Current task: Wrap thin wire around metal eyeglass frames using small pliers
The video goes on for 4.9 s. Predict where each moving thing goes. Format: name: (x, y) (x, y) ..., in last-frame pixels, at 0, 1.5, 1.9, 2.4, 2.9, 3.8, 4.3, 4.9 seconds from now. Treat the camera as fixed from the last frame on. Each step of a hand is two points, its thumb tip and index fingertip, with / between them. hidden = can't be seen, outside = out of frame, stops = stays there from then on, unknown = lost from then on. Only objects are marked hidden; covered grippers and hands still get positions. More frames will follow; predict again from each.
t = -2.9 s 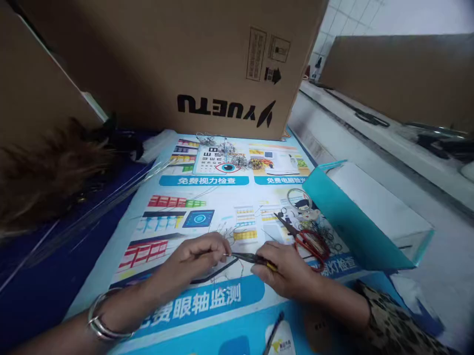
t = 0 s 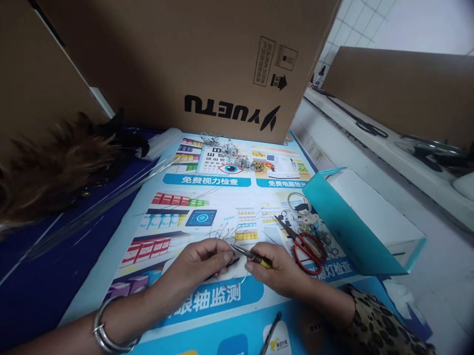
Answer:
small yellow-handled pliers: (256, 257) (263, 237) (264, 237) (262, 236) (280, 221) (271, 230) stops
thin metal eyeglass frame: (230, 262) (224, 285) (223, 286) (222, 287) (223, 289) stops
left hand: (232, 252)/(230, 261) (221, 267)/(214, 278) stops
right hand: (248, 266)/(257, 270) (263, 244)/(267, 237) (262, 242)/(267, 237) (259, 240)/(266, 238) (278, 225)/(285, 222) (269, 236)/(275, 234) stops

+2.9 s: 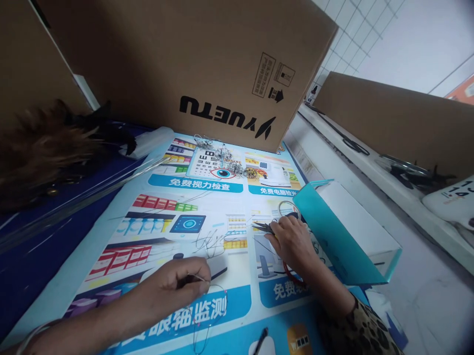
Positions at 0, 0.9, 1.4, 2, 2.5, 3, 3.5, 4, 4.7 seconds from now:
small yellow-handled pliers: (271, 230) (261, 238) (260, 239) (258, 239) (263, 237) (263, 236) (263, 239) (247, 258) (247, 260)
thin metal eyeglass frame: (209, 303) (208, 305) (209, 306) (209, 305) (209, 304) (209, 305) (209, 304) (216, 286) (212, 284)
left hand: (211, 280)/(200, 293) (209, 282)/(198, 295) (211, 282)/(199, 295) (211, 280)/(200, 293) (211, 281)/(200, 294) (210, 283)/(199, 296) (211, 280)/(203, 292) (212, 277)/(214, 284) (210, 267)/(206, 279)
right hand: (269, 233)/(275, 230) (259, 244)/(265, 243) (258, 243)/(265, 240) (256, 244)/(262, 242) (262, 241)/(268, 238) (263, 241)/(268, 238) (262, 243)/(268, 242) (245, 265)/(250, 258) (244, 269)/(248, 262)

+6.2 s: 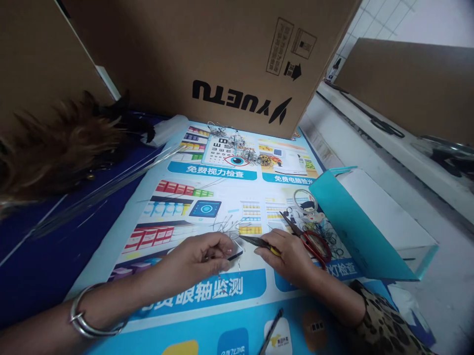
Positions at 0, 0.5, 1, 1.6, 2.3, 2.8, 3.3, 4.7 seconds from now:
small yellow-handled pliers: (263, 244) (263, 242) (263, 245) (262, 245) (256, 247) (254, 250) (256, 248) (259, 248)
left hand: (233, 263)/(234, 255) (222, 258)/(224, 254) (232, 247)/(229, 255) (237, 237)/(231, 260) (238, 249)/(230, 273) (237, 252)/(230, 272) (236, 246)/(228, 270) (224, 247)/(223, 251)

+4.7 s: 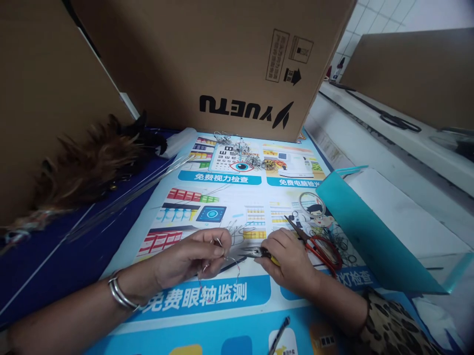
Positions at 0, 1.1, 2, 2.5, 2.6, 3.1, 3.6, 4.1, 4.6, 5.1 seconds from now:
small yellow-handled pliers: (261, 252) (261, 254) (264, 251) (265, 246) (265, 246) (265, 246) (267, 244) (262, 251) stops
thin metal eyeglass frame: (221, 259) (225, 258) (234, 259) (231, 256) (231, 256) (231, 257) (230, 256) (231, 257) (232, 259) (232, 261)
left hand: (224, 251)/(223, 255) (231, 256)/(234, 253) (236, 260)/(241, 262) (235, 250)/(239, 253) (235, 251)/(240, 251) (237, 249)/(236, 254) (237, 247)/(234, 253) (230, 251)/(235, 255) (232, 253)/(236, 258) (236, 255)/(233, 261)

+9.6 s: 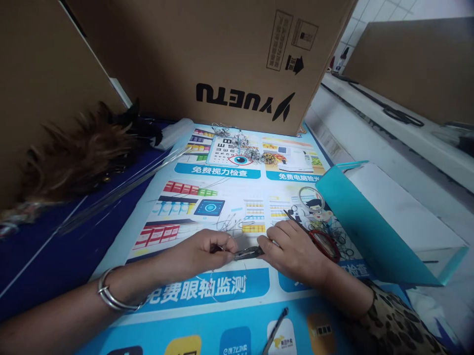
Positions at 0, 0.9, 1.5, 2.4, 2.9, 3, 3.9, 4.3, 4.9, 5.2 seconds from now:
small yellow-handled pliers: (257, 251) (258, 253) (258, 253) (256, 257) (259, 251) (259, 250) (253, 248) (244, 244) (252, 234) (254, 232)
thin metal eyeglass frame: (230, 261) (229, 259) (228, 260) (227, 268) (229, 256) (229, 255) (216, 258) (203, 255) (219, 241) (223, 237)
left hand: (236, 256)/(232, 263) (237, 253)/(232, 259) (235, 254)/(232, 261) (232, 263)/(230, 271) (237, 247)/(232, 255) (236, 246)/(231, 254) (226, 257)/(225, 261) (211, 254)/(212, 257) (223, 236)/(225, 237) (224, 230)/(226, 233)
right hand: (261, 255)/(261, 242) (256, 261)/(260, 251) (256, 262)/(257, 251) (261, 259)/(264, 252) (256, 258)/(261, 253) (256, 257)/(261, 253) (254, 252)/(258, 241) (247, 246)/(250, 236) (249, 239)/(254, 235) (250, 238)/(254, 234)

